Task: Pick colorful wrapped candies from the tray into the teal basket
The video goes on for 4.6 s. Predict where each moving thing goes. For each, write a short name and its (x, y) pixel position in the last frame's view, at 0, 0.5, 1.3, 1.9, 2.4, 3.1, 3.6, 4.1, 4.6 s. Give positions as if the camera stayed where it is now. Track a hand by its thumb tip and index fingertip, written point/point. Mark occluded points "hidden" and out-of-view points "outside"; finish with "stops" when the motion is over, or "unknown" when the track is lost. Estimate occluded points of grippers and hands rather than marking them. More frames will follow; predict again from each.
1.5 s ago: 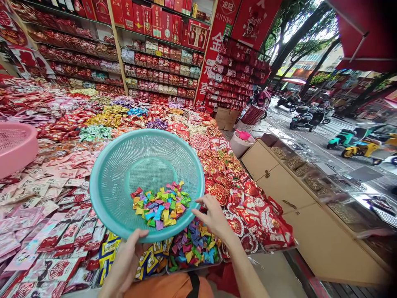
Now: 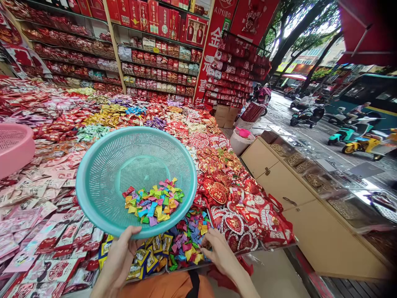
teal plastic basket: (136, 181) (136, 182) (145, 185) (136, 182) (136, 184) (137, 184) (148, 186) (140, 182) (141, 182)
green wrapped candy: hidden (200, 242) (185, 197) hidden hidden hidden hidden hidden hidden
small wrapped candy: hidden hidden hidden hidden hidden (202, 226) (180, 195) hidden hidden
left hand: (142, 226)/(138, 225) (141, 226)/(138, 228) (146, 231)/(145, 230) (141, 228)/(138, 229) (140, 229)/(137, 230) (141, 229)/(139, 229) (147, 231)/(145, 231) (144, 227)/(141, 228) (144, 227)/(140, 228)
right hand: (204, 248)/(204, 249) (206, 244)/(205, 247) (184, 201)/(183, 201) (204, 238)/(198, 230) (201, 231)/(195, 225) (206, 227)/(205, 229) (179, 198)/(178, 198) (216, 227)/(214, 226) (217, 235)/(215, 226)

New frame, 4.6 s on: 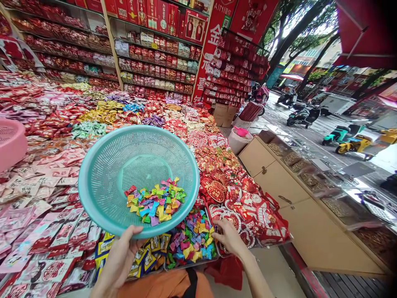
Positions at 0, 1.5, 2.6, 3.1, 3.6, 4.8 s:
small wrapped candy: hidden hidden hidden (217, 232) (189, 194) hidden
right hand: (215, 233)/(212, 224) (177, 201)/(179, 192) (218, 241)/(218, 239) (223, 231)/(222, 236) (194, 196)/(194, 199) (210, 230)/(208, 222)

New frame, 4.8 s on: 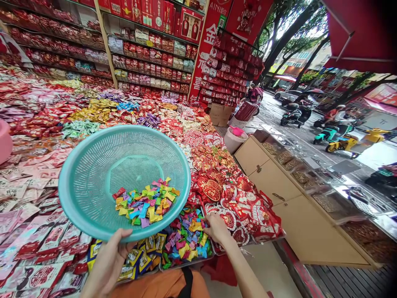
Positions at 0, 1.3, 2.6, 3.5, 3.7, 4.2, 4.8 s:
blue wrapped candy: hidden hidden hidden (206, 213) (194, 199) hidden hidden
right hand: (206, 229)/(204, 221) (186, 189)/(184, 196) (209, 223)/(210, 226) (213, 211)/(214, 217) (201, 198)/(201, 202) (202, 207)/(201, 209) (217, 231)/(206, 225)

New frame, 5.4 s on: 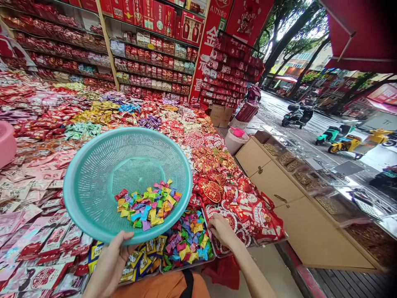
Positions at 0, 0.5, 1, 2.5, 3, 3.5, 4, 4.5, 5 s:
yellow wrapped candy: hidden hidden hidden hidden hidden hidden hidden (200, 226) (184, 185)
right hand: (213, 227)/(208, 229) (208, 204)/(206, 207) (184, 187)/(181, 182) (206, 210)/(206, 213) (186, 183)/(183, 178) (206, 223)/(203, 222) (204, 225)/(205, 229) (205, 226)/(205, 231) (187, 184)/(189, 190)

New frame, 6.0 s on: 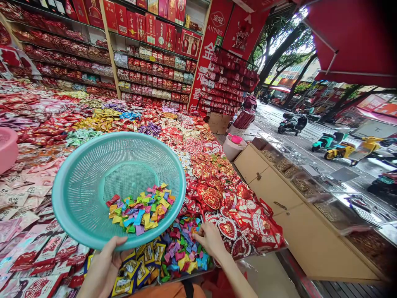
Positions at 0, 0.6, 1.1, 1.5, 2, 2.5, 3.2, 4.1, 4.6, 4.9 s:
teal plastic basket: (119, 190) (120, 193) (127, 194) (127, 195) (111, 191) (112, 191) (112, 192) (137, 198) (132, 193) (134, 193)
small wrapped candy: hidden hidden hidden hidden hidden hidden (200, 231) (179, 192) hidden hidden
left hand: (126, 235)/(123, 234) (126, 236)/(124, 238) (129, 239)/(129, 241) (128, 241)/(128, 242) (123, 237)/(117, 238) (124, 238)/(116, 238) (124, 238)/(117, 240) (137, 246)/(134, 245) (133, 240)/(131, 241) (134, 237)/(134, 233)
right hand: (195, 233)/(200, 238) (199, 229)/(201, 236) (186, 197)/(189, 204) (184, 195)/(186, 198) (207, 233)/(201, 229) (207, 235)/(201, 233) (208, 235)/(202, 235) (183, 195)/(177, 191) (191, 203)/(193, 197) (185, 213)/(184, 206)

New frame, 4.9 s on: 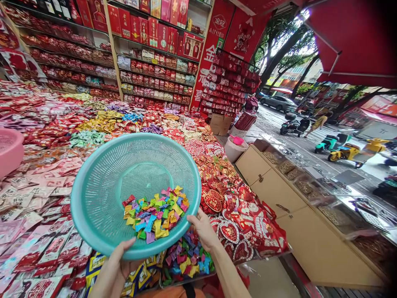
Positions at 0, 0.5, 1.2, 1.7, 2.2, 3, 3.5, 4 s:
teal plastic basket: (136, 195) (123, 186) (98, 193) (108, 193) (134, 198) (102, 191) (102, 193) (106, 194)
pink wrapped candy: hidden hidden hidden (191, 227) (165, 194) hidden hidden hidden
left hand: (136, 239)/(136, 235) (130, 235)/(129, 236) (116, 247)/(112, 241) (123, 241)/(120, 243) (134, 248)/(133, 250) (121, 243)/(114, 242) (119, 248)/(113, 244) (124, 251)/(116, 246)
right hand: (186, 215)/(186, 208) (194, 204)/(191, 200) (190, 231)/(187, 233) (192, 223)/(193, 227) (167, 198)/(167, 201) (194, 231)/(191, 231) (181, 240)/(181, 242) (187, 235)/(187, 238)

